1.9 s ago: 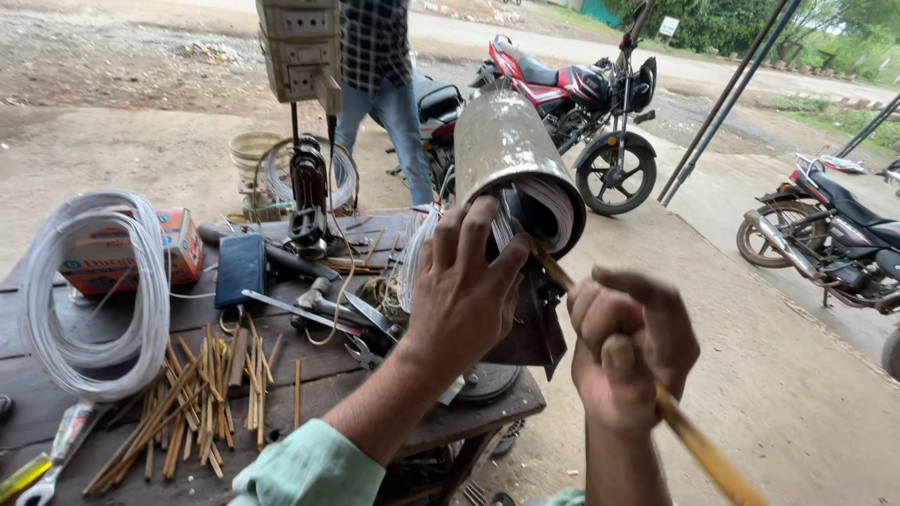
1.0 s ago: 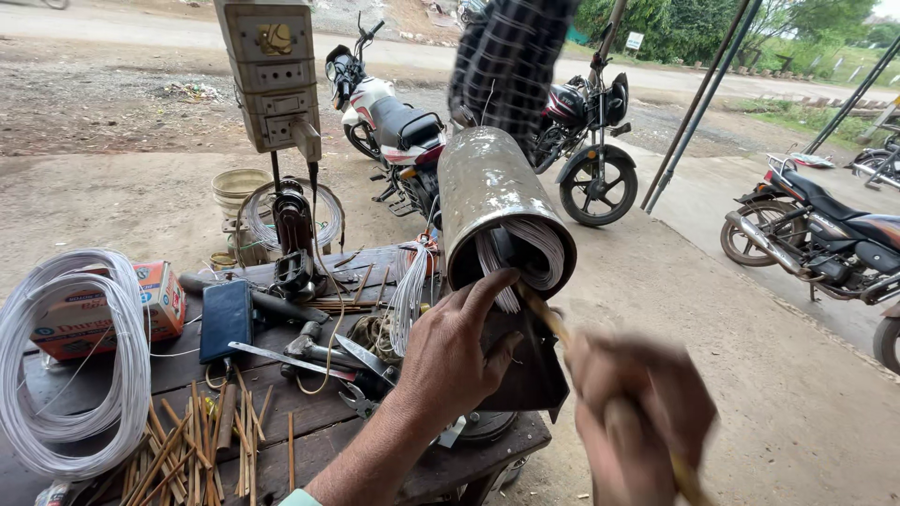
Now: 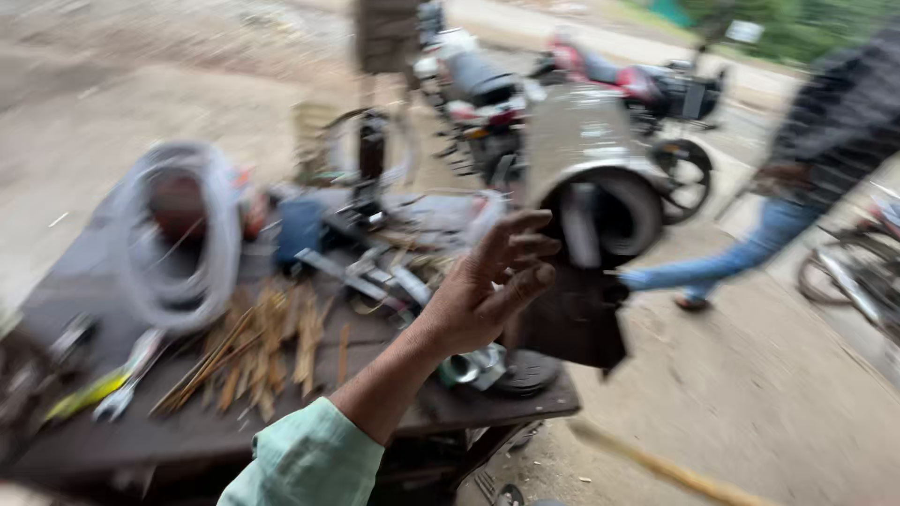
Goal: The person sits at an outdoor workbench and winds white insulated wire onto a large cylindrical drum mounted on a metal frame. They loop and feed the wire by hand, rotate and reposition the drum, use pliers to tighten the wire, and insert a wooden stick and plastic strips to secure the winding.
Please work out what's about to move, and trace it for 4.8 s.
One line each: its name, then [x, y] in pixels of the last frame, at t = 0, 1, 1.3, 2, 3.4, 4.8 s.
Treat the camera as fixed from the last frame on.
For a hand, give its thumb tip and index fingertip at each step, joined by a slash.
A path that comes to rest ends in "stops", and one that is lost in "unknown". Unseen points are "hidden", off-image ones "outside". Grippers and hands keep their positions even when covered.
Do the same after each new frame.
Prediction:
long wooden stick: [675, 475] [376, 311] [362, 308] stops
left hand: [530, 273]/[526, 226] [424, 323]/[422, 301] [575, 242]/[596, 197] [543, 205]/[541, 173] [562, 281]/[557, 260] [524, 272]/[552, 265]
right hand: [842, 430]/[813, 380] [516, 376]/[521, 364] [612, 262]/[639, 247] [613, 217]/[636, 165] [578, 292]/[589, 270] [601, 288]/[583, 264]

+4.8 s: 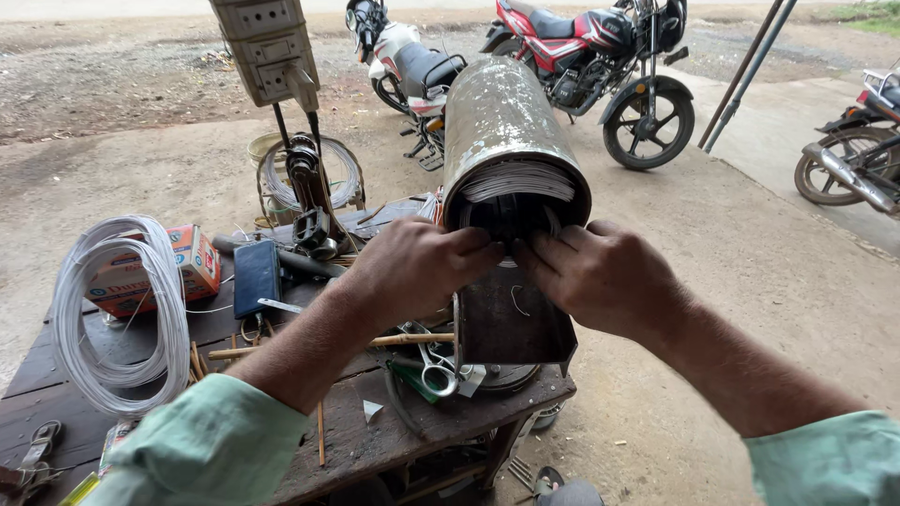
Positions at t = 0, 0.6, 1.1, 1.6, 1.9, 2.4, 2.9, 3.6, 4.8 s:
large metal cylindrical drum with white windings: [510, 148] [508, 152] [510, 147] [510, 154] [511, 152] [507, 153] [532, 155] [526, 173] [507, 170]
brown metal swivel cradle: [513, 315] [513, 315] [513, 315] [513, 315] [513, 315] [513, 315] [498, 254] [516, 272] [524, 341]
white insulated wire end: hidden hidden hidden hidden hidden hidden hidden [622, 298] [636, 317]
left hand: [466, 271]/[493, 256] [494, 273]/[457, 172] [501, 263]/[461, 155] [493, 230]/[449, 161] [486, 243]/[437, 164] [468, 335]/[424, 269] [327, 198]/[301, 187] [313, 335]/[309, 317] [503, 306]/[509, 276]
right hand: [551, 267]/[525, 247] [534, 265]/[589, 182] [534, 254]/[576, 201] [539, 220]/[566, 204] [537, 236]/[575, 213] [568, 288]/[601, 257] [779, 410]/[776, 406] [599, 353]/[604, 330] [532, 297]/[537, 262]

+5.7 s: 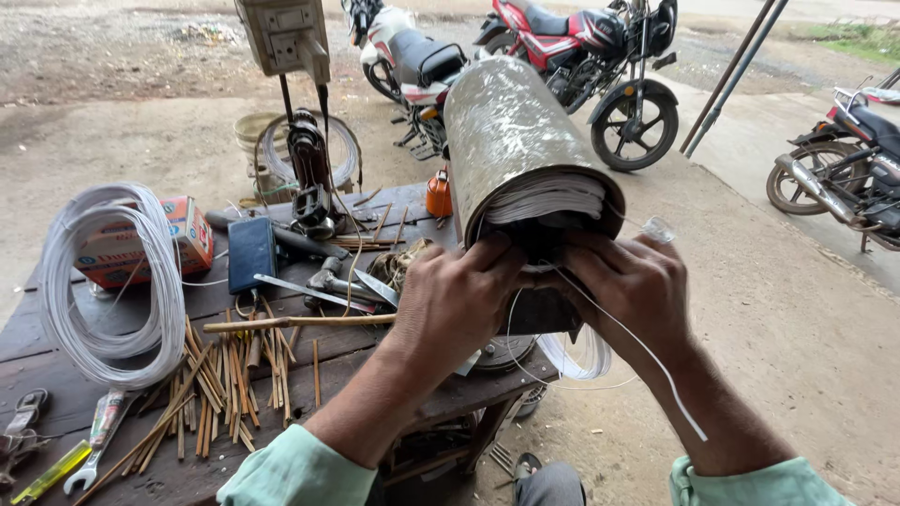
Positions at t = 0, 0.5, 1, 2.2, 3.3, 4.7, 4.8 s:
white insulated wire end: [640, 344] [627, 344] [538, 251] [525, 273] [590, 275] [555, 237] [559, 245]
left hand: [524, 283]/[523, 256] [526, 291]/[519, 254] [525, 283]/[520, 259] [513, 280]/[521, 252] [497, 303]/[486, 274] [528, 278]/[518, 258] [524, 284]/[513, 268]
right hand: [552, 279]/[562, 251] [542, 278]/[558, 250] [549, 254]/[546, 244] [531, 280]/[561, 279] [665, 316]/[670, 305] [545, 237]/[535, 219] [541, 239]/[538, 218]

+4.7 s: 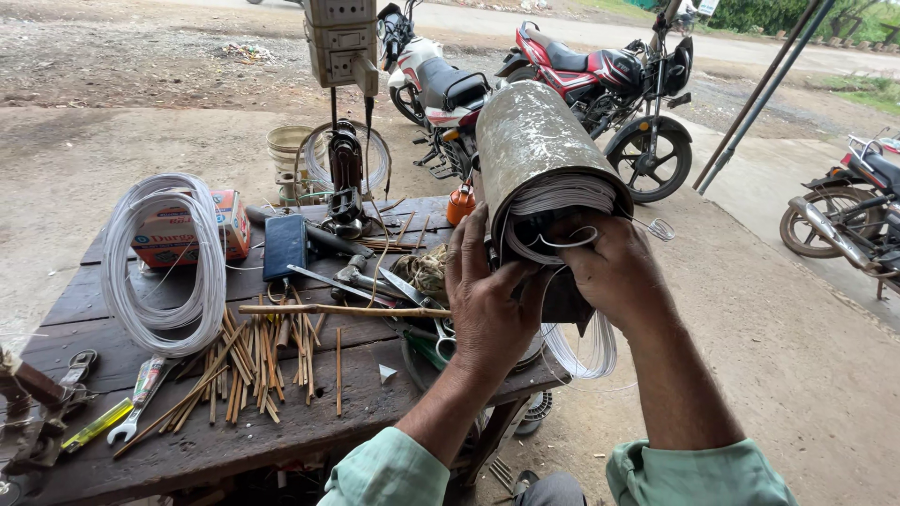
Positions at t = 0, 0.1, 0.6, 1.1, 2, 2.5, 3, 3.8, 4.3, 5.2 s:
white insulated wire end: [570, 242] [573, 249] [480, 331] [475, 348] [496, 349] [522, 356] [506, 314] [520, 309] stops
left hand: [543, 275]/[536, 257] [540, 280]/[531, 265] [432, 446]/[407, 450] [447, 473]/[419, 473] [424, 481]/outside [516, 505]/outside [496, 362]/[513, 320] [498, 325]/[515, 331] [498, 327]/[513, 334] [506, 334]/[515, 317]
right hand: [561, 241]/[553, 225] [557, 241]/[555, 224] [547, 270]/[549, 256] [508, 341]/[544, 286] [556, 307]/[540, 300] [511, 295]/[503, 295] [516, 385]/[515, 347] [541, 321]/[551, 316] [517, 304]/[530, 287] [528, 314]/[498, 348]

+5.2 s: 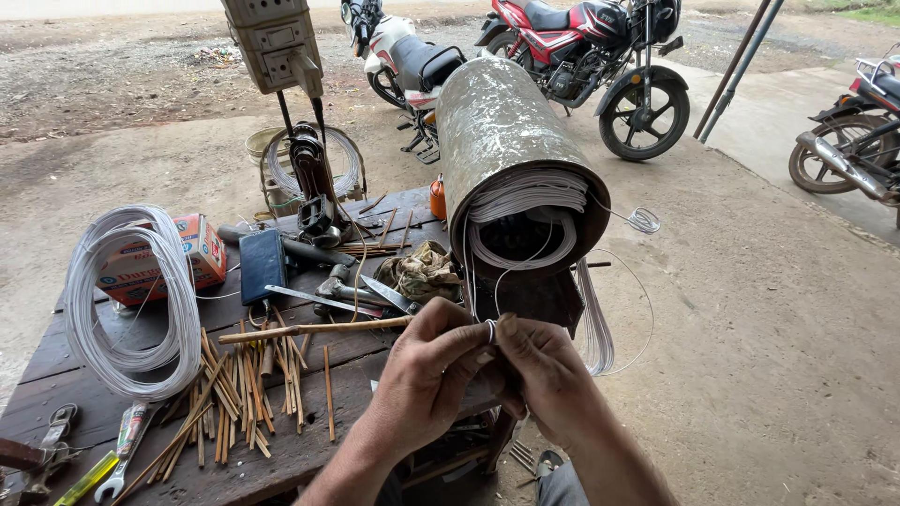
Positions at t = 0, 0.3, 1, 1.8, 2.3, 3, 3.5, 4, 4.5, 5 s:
long wooden stick: [337, 326] [337, 326] [337, 326] [337, 326] [337, 326] [337, 326] [337, 326] [333, 327] [326, 350] [326, 350]
dark metal pliers: hidden hidden hidden hidden hidden hidden [440, 306] [456, 356] [558, 481] [651, 322]
left hand: [487, 348]/[496, 326] [481, 339]/[480, 334] [498, 336]/[469, 291] [519, 336]/[506, 259] [424, 368]/[410, 331] [433, 342]/[426, 313] [451, 335]/[441, 328] [349, 314]/[375, 334] [427, 304]/[416, 277] [475, 239]/[510, 162]
right hand: [511, 321]/[484, 358] [490, 376]/[485, 376] [594, 345]/[593, 343] [546, 261]/[587, 214] [495, 417]/[501, 406] [416, 372]/[429, 365] [451, 341]/[448, 357] [467, 387]/[484, 409] [616, 480]/[555, 470] [681, 384]/[692, 356]

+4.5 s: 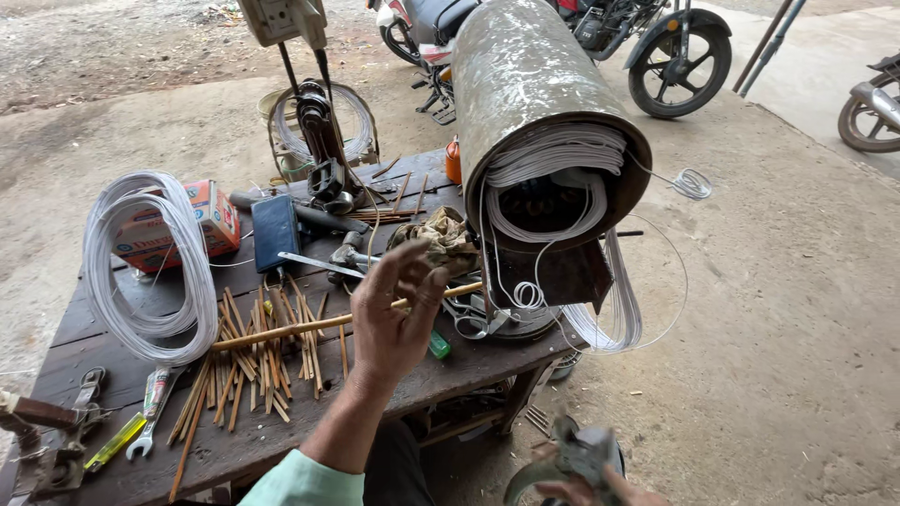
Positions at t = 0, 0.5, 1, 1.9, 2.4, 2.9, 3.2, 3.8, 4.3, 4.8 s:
large metal cylindrical drum with white windings: [544, 119] [544, 119] [539, 99] [541, 99] [549, 100] [550, 107] [544, 100] [548, 108] [552, 121] [546, 125]
dark metal pliers: [577, 453] [688, 294] [661, 208] [731, 306] [800, 393] outside [790, 444] [701, 404] outside [508, 387]
translucent white plastic strip: hidden hidden hidden [600, 222] [616, 262] [594, 271] [594, 271] [600, 263] [462, 472] [423, 298]
left hand: [442, 274]/[430, 245] [494, 203]/[536, 113] [570, 234]/[602, 93] [584, 231]/[617, 92] [593, 230]/[626, 95] [589, 202]/[632, 96] [568, 229]/[621, 109] [582, 242]/[614, 105] [537, 226]/[591, 109] [386, 272]/[386, 210]
right hand: [637, 453]/[574, 441] [719, 362]/[733, 332] [706, 246]/[728, 218] [812, 380]/[801, 341] [827, 452]/[831, 425] [846, 479]/[875, 449] [746, 481]/[781, 452] [693, 459]/[717, 432] outside/[600, 494] [516, 432]/[510, 414]

